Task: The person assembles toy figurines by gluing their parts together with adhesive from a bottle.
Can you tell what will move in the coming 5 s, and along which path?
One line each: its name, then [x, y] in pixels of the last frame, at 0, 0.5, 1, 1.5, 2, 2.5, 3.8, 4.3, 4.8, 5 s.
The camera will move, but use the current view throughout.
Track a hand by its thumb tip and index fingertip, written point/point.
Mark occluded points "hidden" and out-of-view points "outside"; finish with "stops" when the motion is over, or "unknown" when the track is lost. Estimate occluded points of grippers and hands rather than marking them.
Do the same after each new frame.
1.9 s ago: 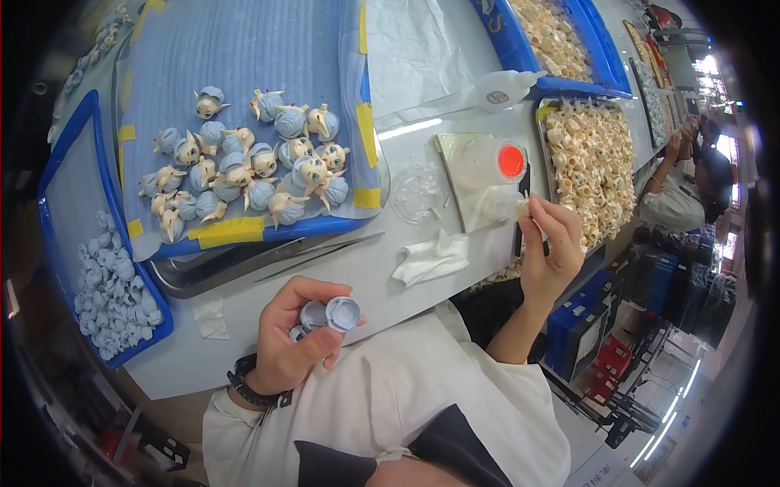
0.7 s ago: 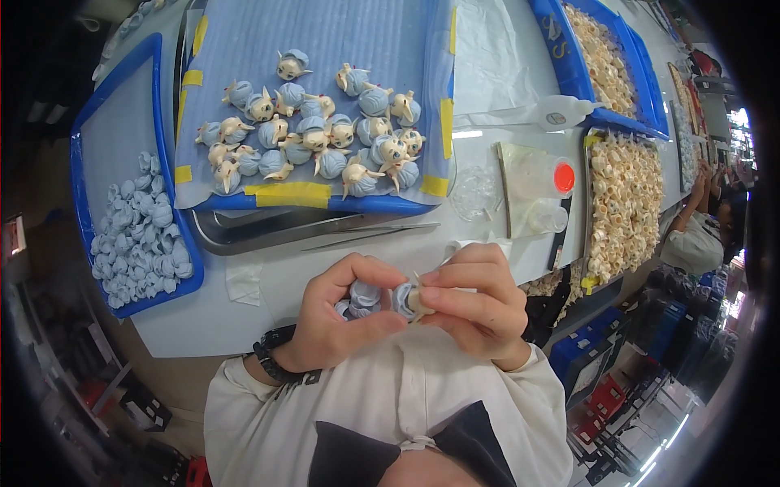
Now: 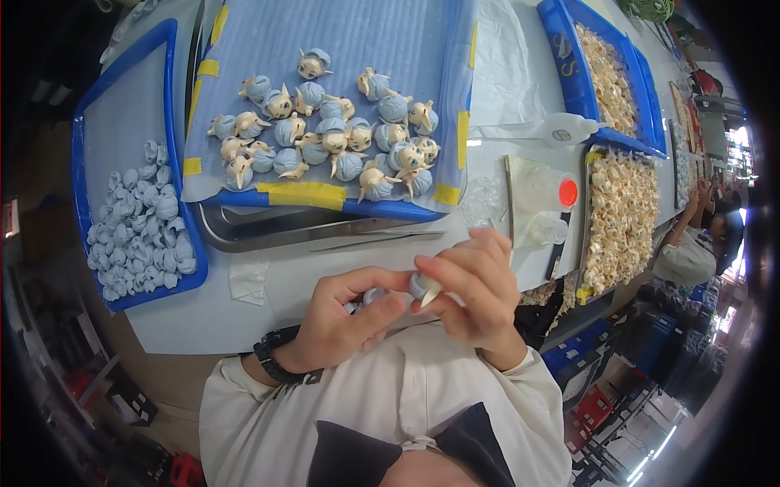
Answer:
cream figurine head: hidden hidden hidden hidden [512, 298] [457, 295] [601, 267] [568, 241] [561, 238] [559, 236]
bunch of light blue hair pieces: [369, 298] [336, 300] [386, 325] [380, 316] [378, 339] [375, 334] hidden [381, 325] stops
left hand: [400, 300]/[412, 288] [293, 260]/[347, 277] [395, 336]/[418, 287] [389, 292]/[424, 272] [400, 316]/[420, 298] [388, 291]/[425, 289] [389, 323]/[417, 318] [385, 295]/[425, 285] [384, 293]/[418, 277] [388, 296]/[421, 276]
right hand: [421, 299]/[430, 257] [404, 182]/[385, 143] [639, 246]/[652, 234] [619, 237]/[627, 234] [519, 338]/[544, 279] [436, 330]/[469, 276] [582, 282]/[621, 267] [551, 249]/[581, 240] [551, 246]/[573, 235] [554, 247]/[574, 230]

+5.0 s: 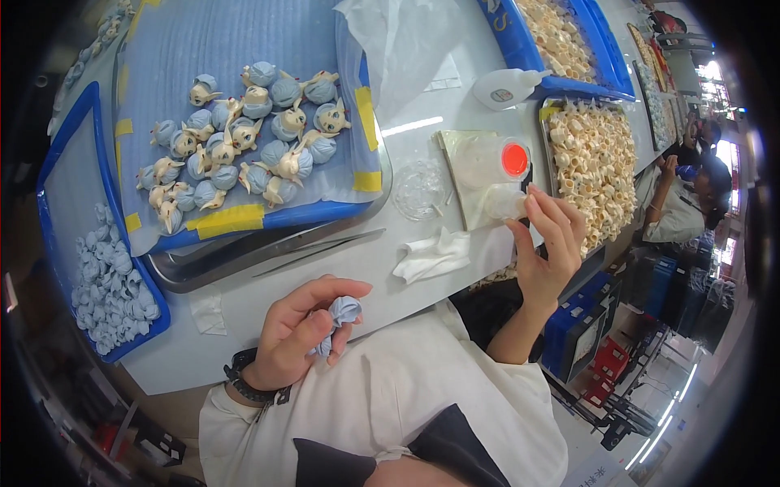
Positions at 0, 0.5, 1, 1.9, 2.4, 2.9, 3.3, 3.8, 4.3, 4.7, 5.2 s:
cream figurine head: [518, 207] [538, 235] [382, 319] [355, 322] [364, 252] [340, 176] stops
light blue hair piece: [346, 310] [350, 305] [364, 317] [347, 315] [350, 254] [330, 172] stops
cream figurine head: hidden hidden hidden hidden hidden hidden hidden [526, 301] [378, 330] [378, 319] [547, 214]
light blue hair piece: hidden hidden hidden hidden hidden [317, 344] [331, 312] [359, 327] [363, 330] [359, 321] [344, 319]
bunch of light blue hair pieces: [323, 343] [322, 346] [316, 322] [310, 327] [306, 330] [298, 348] [321, 334] [322, 338] [322, 341] [321, 333] [304, 328]
left hand: [319, 315]/[358, 284] [327, 313]/[354, 280] [342, 325]/[362, 294] [330, 306]/[345, 305] [290, 300]/[331, 269] [312, 353]/[347, 328] [327, 312]/[368, 291] [346, 331]/[376, 320] [360, 343]/[377, 317] [362, 341]/[370, 300] [326, 334]/[347, 297]
right hand: [514, 220]/[531, 198] [519, 251]/[549, 229] [372, 355]/[389, 316] [355, 344]/[343, 297] [351, 267]/[342, 221] [626, 213]/[640, 195] [589, 186]/[597, 178] [516, 319]/[529, 270] [380, 355]/[372, 321] [382, 342]/[382, 307] [543, 225]/[558, 210]

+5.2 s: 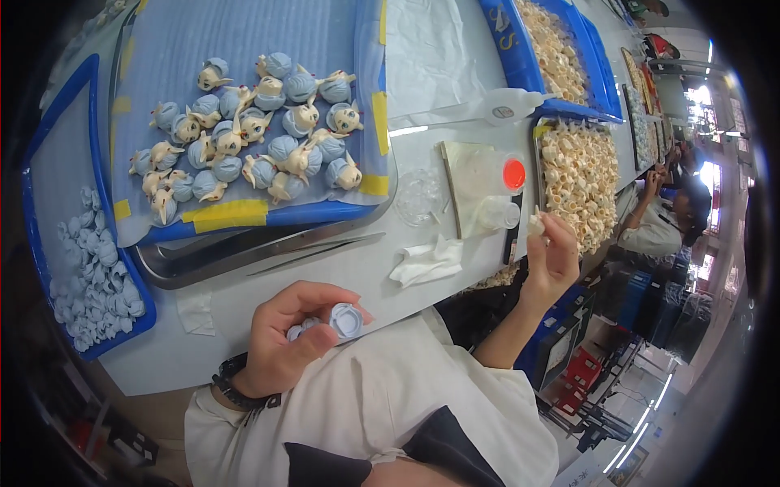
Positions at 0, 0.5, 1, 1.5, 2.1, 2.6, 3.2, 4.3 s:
cream figurine head: [536, 225] [513, 214] [518, 250] [450, 305] [473, 294] [456, 267] [525, 224] [422, 333]
left hand: [331, 335]/[348, 298] [325, 329]/[347, 292] [347, 332]/[352, 285] [336, 336]/[342, 293] [325, 340]/[333, 299] [325, 334]/[332, 299] [329, 332]/[327, 298] [348, 340]/[344, 294]
right hand: [532, 235]/[547, 221] [519, 228]/[524, 210] [513, 259]/[524, 242] [467, 314]/[436, 283] [495, 295]/[462, 279] [487, 264]/[450, 264] [521, 234]/[537, 220] [427, 341]/[433, 312]

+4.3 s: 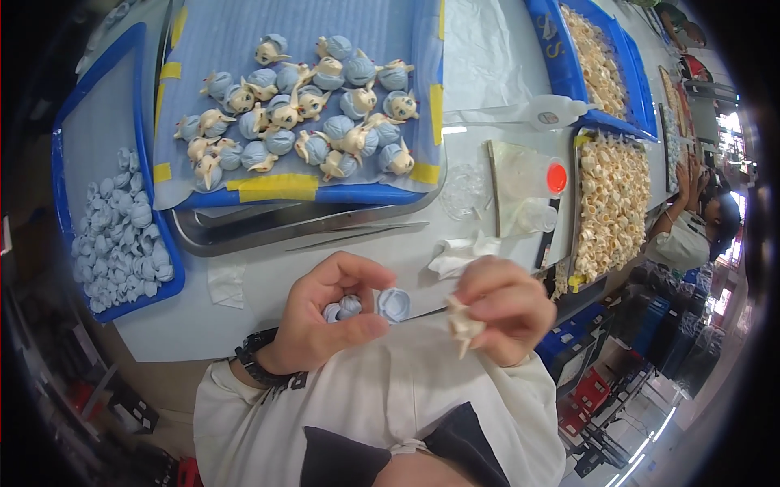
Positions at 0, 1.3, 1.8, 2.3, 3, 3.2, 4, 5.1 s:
cream figurine head: [401, 162] [401, 162] [401, 162] [401, 162] [401, 162] [401, 162] [401, 162] [444, 169]
light blue hair piece: [390, 157] [390, 157] [390, 157] [390, 157] [390, 157] [390, 157] [390, 157] [429, 159]
cream figurine head: [463, 323] [389, 92] stops
light blue hair piece: [392, 304] [382, 81] stops
figurine head with blue hair: [360, 141] [360, 141] [370, 143] [385, 310] [376, 315] [376, 317] [374, 312] [366, 149]
bunch of light blue hair pieces: [342, 309] [324, 287] [330, 284] [331, 317] [326, 316] [326, 316] [327, 314] [333, 291]
left hand: [385, 324]/[386, 278] [355, 298]/[369, 269] [335, 284]/[355, 252] [378, 344]/[386, 282] [377, 340]/[368, 295] [378, 341]/[365, 301] [378, 339]/[363, 294] [346, 296]/[383, 296]
right hand: [464, 333]/[476, 303] [396, 123]/[385, 67] [399, 157]/[375, 124] [385, 325]/[386, 285] [373, 327]/[353, 293] [374, 328]/[354, 296] [385, 323]/[354, 285] [440, 176]/[434, 155]

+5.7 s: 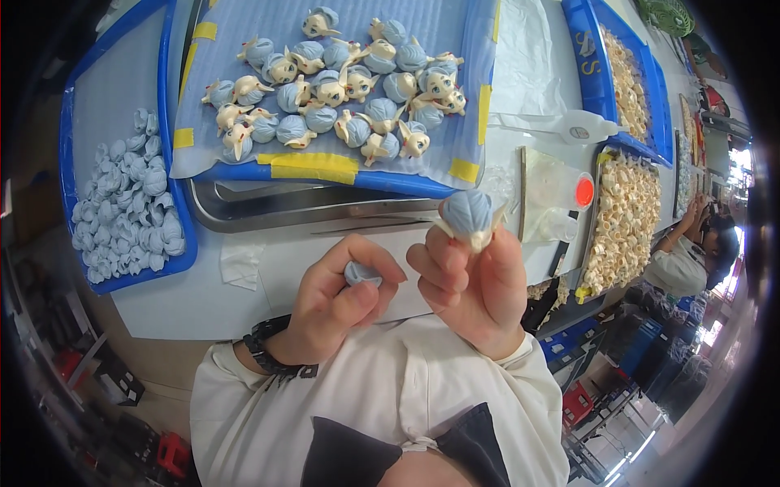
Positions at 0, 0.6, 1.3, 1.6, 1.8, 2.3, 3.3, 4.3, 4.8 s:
cream figurine head: [473, 237] [434, 300] [420, 294] [424, 296] [425, 297] [413, 296] [449, 162] hidden hidden
light blue hair piece: [467, 213] [413, 296] [408, 305] [415, 308] [416, 309] [404, 310] [437, 146] stops
bunch of light blue hair pieces: [362, 275] [366, 293] [358, 305] [359, 310] [360, 309] [349, 311] [372, 283] [393, 265] [403, 270]
left hand: [370, 286]/[393, 274] [393, 313]/[421, 251] [398, 328]/[393, 282] [398, 315]/[390, 288] [400, 316]/[391, 288] [396, 327]/[378, 284] [380, 305]/[408, 243] [390, 266]/[419, 237] [403, 289]/[429, 248]
right hand: [502, 214]/[449, 214] [442, 289]/[436, 268] [413, 319]/[415, 261] [416, 317]/[406, 266] [415, 313]/[407, 270] [404, 316]/[395, 263] [470, 171]/[479, 137] [621, 226]/[630, 225] [621, 225]/[627, 229]

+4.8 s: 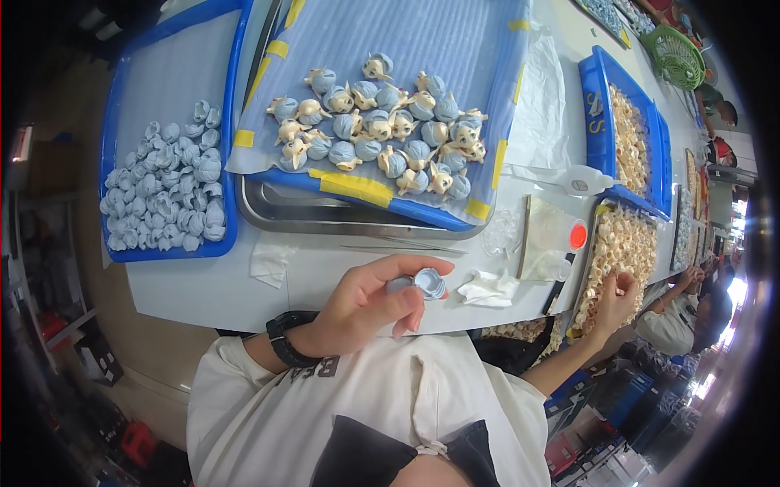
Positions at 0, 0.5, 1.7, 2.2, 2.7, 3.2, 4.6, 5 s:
cream figurine head: hidden [624, 324] [442, 334] [573, 287] [569, 281] [566, 272] [563, 270] [558, 268]
bunch of light blue hair pieces: [420, 284] [424, 308] [405, 319] [419, 309] [420, 312] [419, 314] [413, 302] [413, 304]
left hand: [419, 298]/[444, 269] [419, 313]/[443, 291] [416, 328]/[412, 316] [417, 319]/[425, 295] [420, 325]/[430, 300] [422, 327]/[430, 300] [412, 314]/[422, 287] [412, 317]/[423, 290]
right hand: [615, 273]/[621, 277] [611, 330]/[629, 321] [438, 348]/[453, 319] [571, 293]/[583, 281] [564, 284]/[580, 273] [559, 280]/[577, 266] [566, 280]/[580, 268] [562, 279]/[574, 268]

